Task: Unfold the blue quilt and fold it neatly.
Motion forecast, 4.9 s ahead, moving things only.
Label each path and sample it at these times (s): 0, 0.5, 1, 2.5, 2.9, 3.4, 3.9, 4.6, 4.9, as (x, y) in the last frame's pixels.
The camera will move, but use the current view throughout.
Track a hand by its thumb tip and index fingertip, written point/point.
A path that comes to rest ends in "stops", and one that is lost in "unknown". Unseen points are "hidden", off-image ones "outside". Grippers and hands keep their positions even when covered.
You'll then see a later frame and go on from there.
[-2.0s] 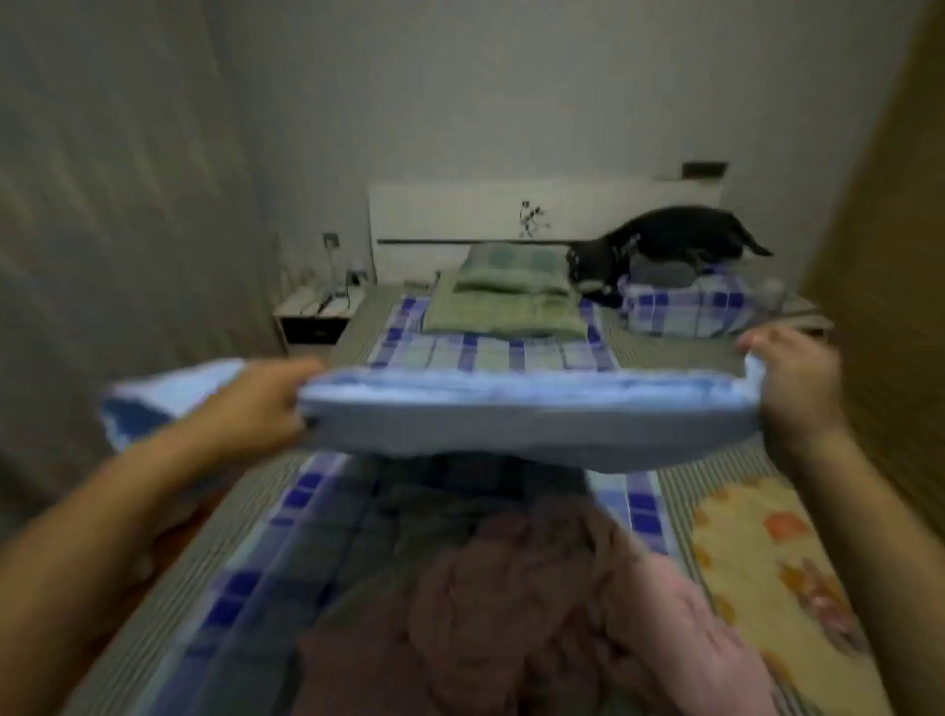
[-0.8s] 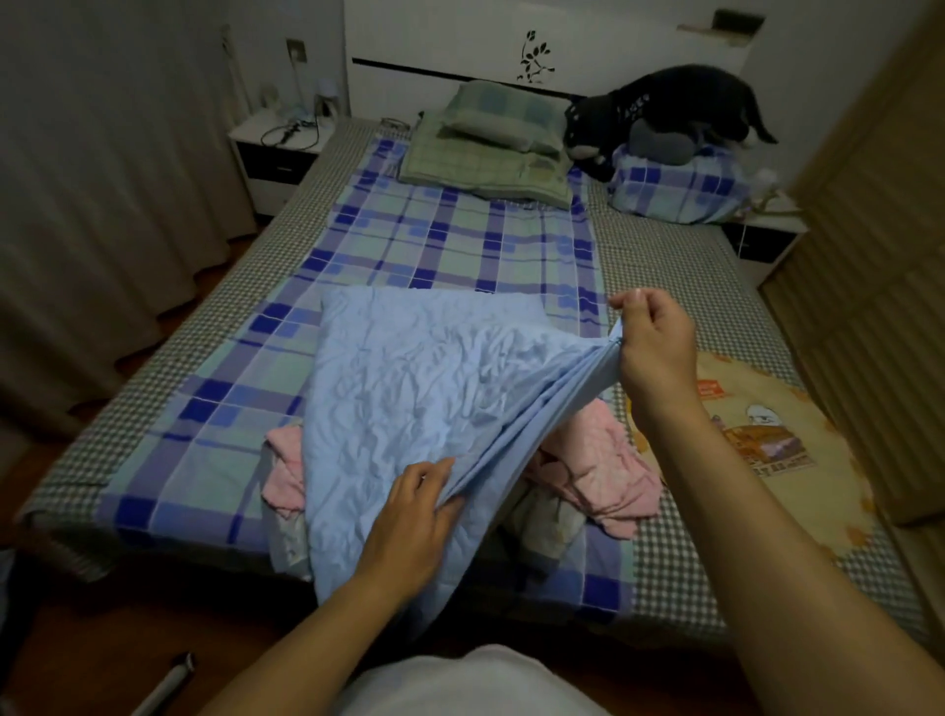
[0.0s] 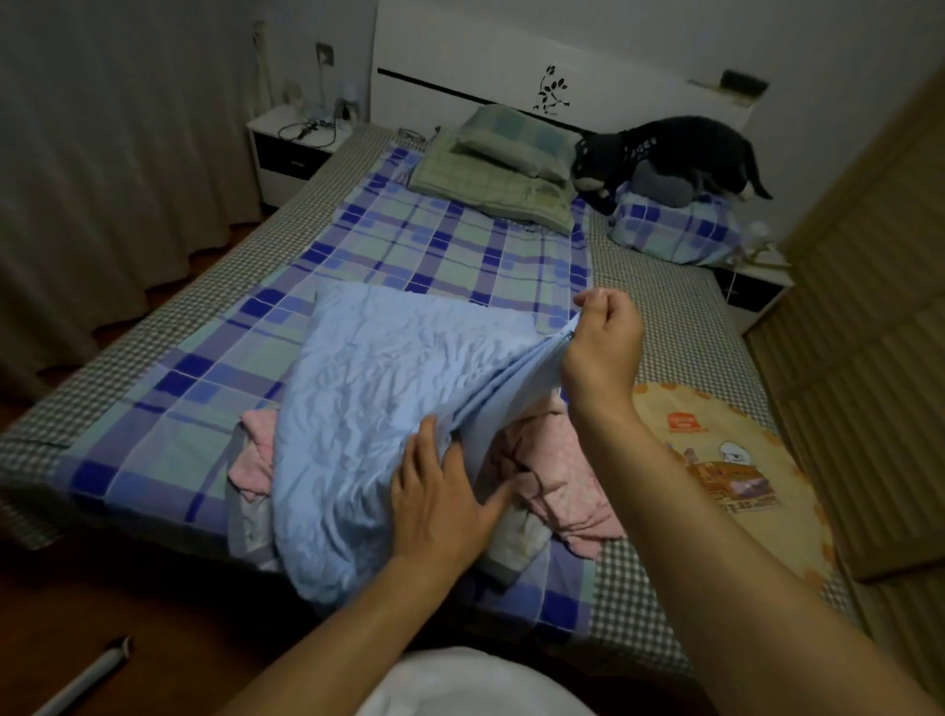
light blue quilt: (399, 399) (420, 386) (420, 386) (347, 325) (346, 331) (344, 331) (333, 355) (357, 363) (383, 357)
left hand: (510, 483)/(451, 443) (392, 533)/(395, 534) (379, 459)/(421, 444) (247, 454)/(300, 390) (248, 470)/(286, 448) (224, 468)/(274, 420) (202, 421)/(206, 391) (387, 482)/(422, 442) (363, 537)/(346, 514)
right hand: (600, 293)/(574, 298) (670, 306)/(645, 310) (565, 333)/(566, 344) (476, 299)/(463, 301) (466, 302)/(453, 297) (464, 294)/(453, 294) (457, 300)/(445, 295) (436, 290)/(436, 293) (482, 288)/(481, 288)

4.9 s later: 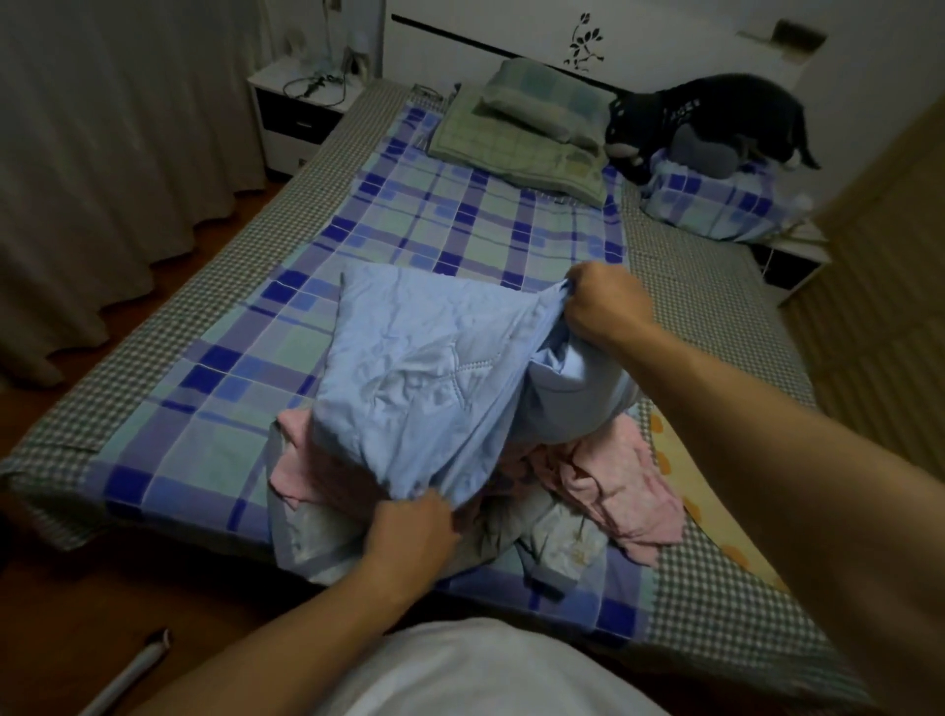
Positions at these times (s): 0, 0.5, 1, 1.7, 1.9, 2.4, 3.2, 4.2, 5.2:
light blue quilt: (458, 372) (419, 334) (411, 331) (418, 405) (442, 467) (440, 481) (449, 508) (467, 506) (456, 496)
left hand: (440, 569)/(422, 545) (191, 369)/(169, 366) (210, 358)/(256, 350) (162, 459)/(171, 442) (164, 586)/(196, 558) (210, 671)/(206, 661) (124, 640)/(138, 613) (174, 663)/(189, 644) (188, 629)/(200, 615)
right hand: (574, 295)/(569, 293) (543, 256)/(533, 236) (554, 316)/(557, 298) (572, 484)/(566, 465) (572, 594)/(561, 574) (555, 613)/(552, 597) (603, 679)/(619, 646) (646, 710)/(685, 713) (454, 651)/(439, 662)

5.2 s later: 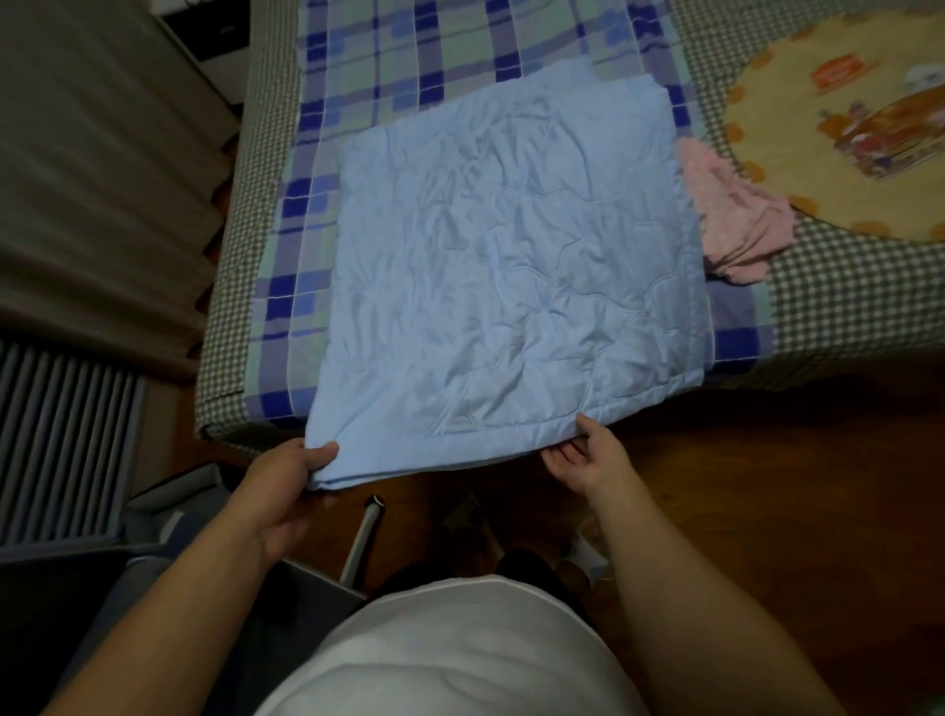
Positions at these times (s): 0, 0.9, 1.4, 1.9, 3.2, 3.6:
light blue quilt: (509, 281) (513, 273) (524, 278) (528, 285) outside outside
left hand: (336, 446)/(342, 439) (327, 428)/(330, 419) (314, 463)/(315, 463) (315, 473)/(313, 473) outside outside
right hand: (569, 411)/(560, 424) (604, 395)/(584, 398) (700, 352)/(709, 344) (783, 315)/(784, 319) unknown

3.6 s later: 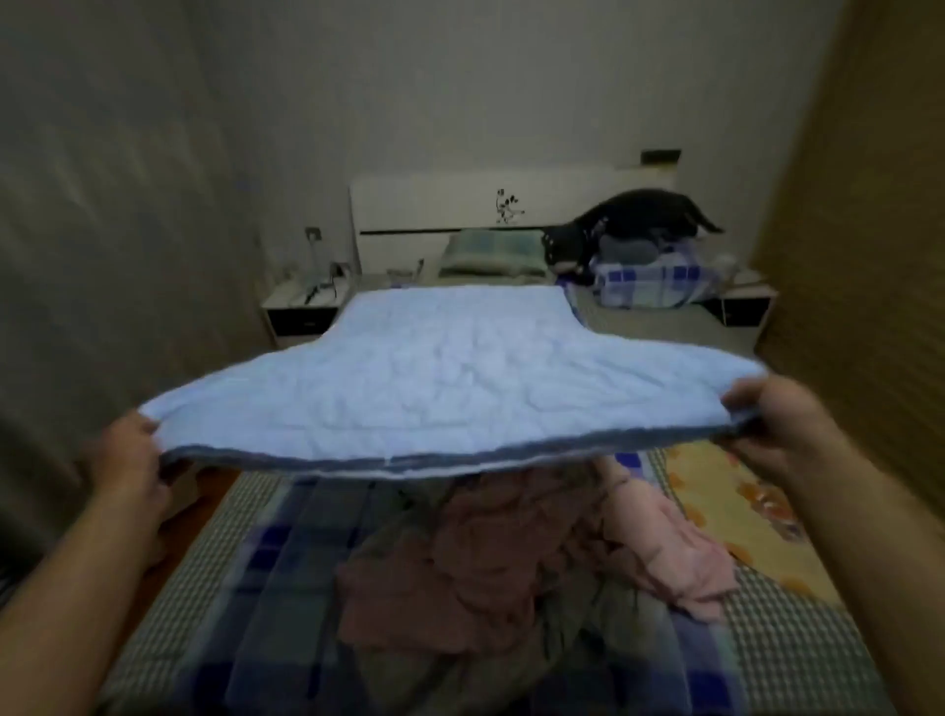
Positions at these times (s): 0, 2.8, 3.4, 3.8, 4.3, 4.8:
light blue quilt: (461, 381) (452, 483) (459, 505) (434, 457) (345, 551) (343, 582)
left hand: (165, 419)/(187, 401) (325, 434)/(321, 438) (337, 504)/(324, 544) (318, 430)/(295, 445) (186, 533)/(163, 546) (258, 508)/(256, 498)
right hand: (711, 400)/(705, 386) (515, 363)/(524, 373) (537, 426)/(566, 436) (515, 393)/(543, 398) (438, 537)/(455, 543) (391, 481)/(397, 466)

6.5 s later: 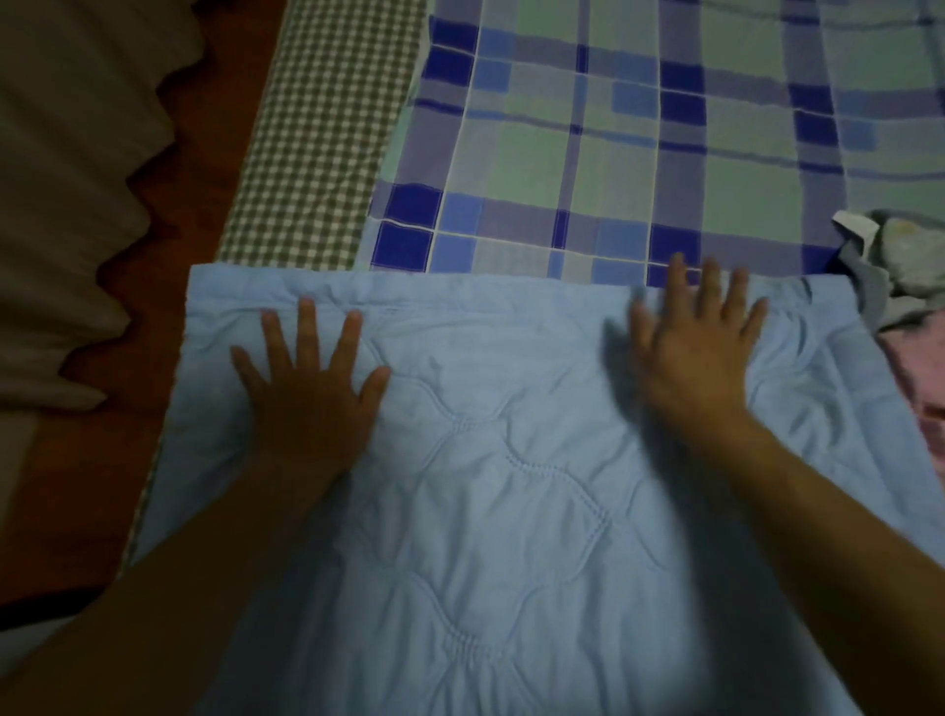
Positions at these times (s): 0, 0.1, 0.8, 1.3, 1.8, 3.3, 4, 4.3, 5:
light blue quilt: (524, 495) (524, 495) (524, 495) (524, 495) (524, 495) (692, 493) (640, 462) (446, 389) (388, 475)
left hand: (385, 379)/(352, 317) (400, 387)/(376, 325) (467, 394)/(456, 333) (483, 357)/(478, 306) (307, 532)/(261, 456) (791, 661)/(733, 583) (544, 557)/(459, 508) (48, 399)/outside (250, 652)/(168, 630)
right hand: (646, 304)/(688, 263) (512, 371)/(539, 305) (506, 295)/(515, 269) (492, 628)/(510, 557) (507, 663)/(518, 602) (867, 470)/(882, 462) outside (547, 596)/(538, 545) (576, 459)/(605, 455)

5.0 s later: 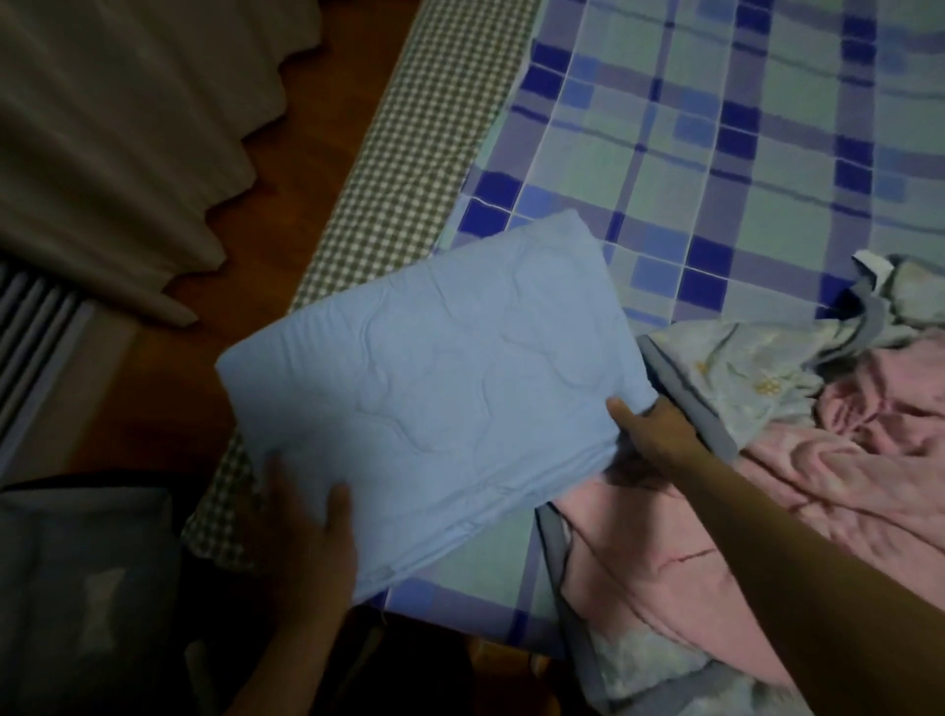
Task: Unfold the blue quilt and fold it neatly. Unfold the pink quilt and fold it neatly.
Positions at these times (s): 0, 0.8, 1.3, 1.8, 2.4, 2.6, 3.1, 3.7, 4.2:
light blue quilt: (443, 399) (489, 276) (490, 296) stops
pink quilt: (790, 517) (790, 517) (790, 517) (790, 517) (838, 540) (920, 565) outside outside outside
left hand: (346, 480)/(284, 460) (461, 409)/(418, 393) (629, 574)/(647, 581) outside outside outside outside unknown
right hand: (599, 400)/(621, 411) (678, 287)/(701, 248) outside outside outside unknown

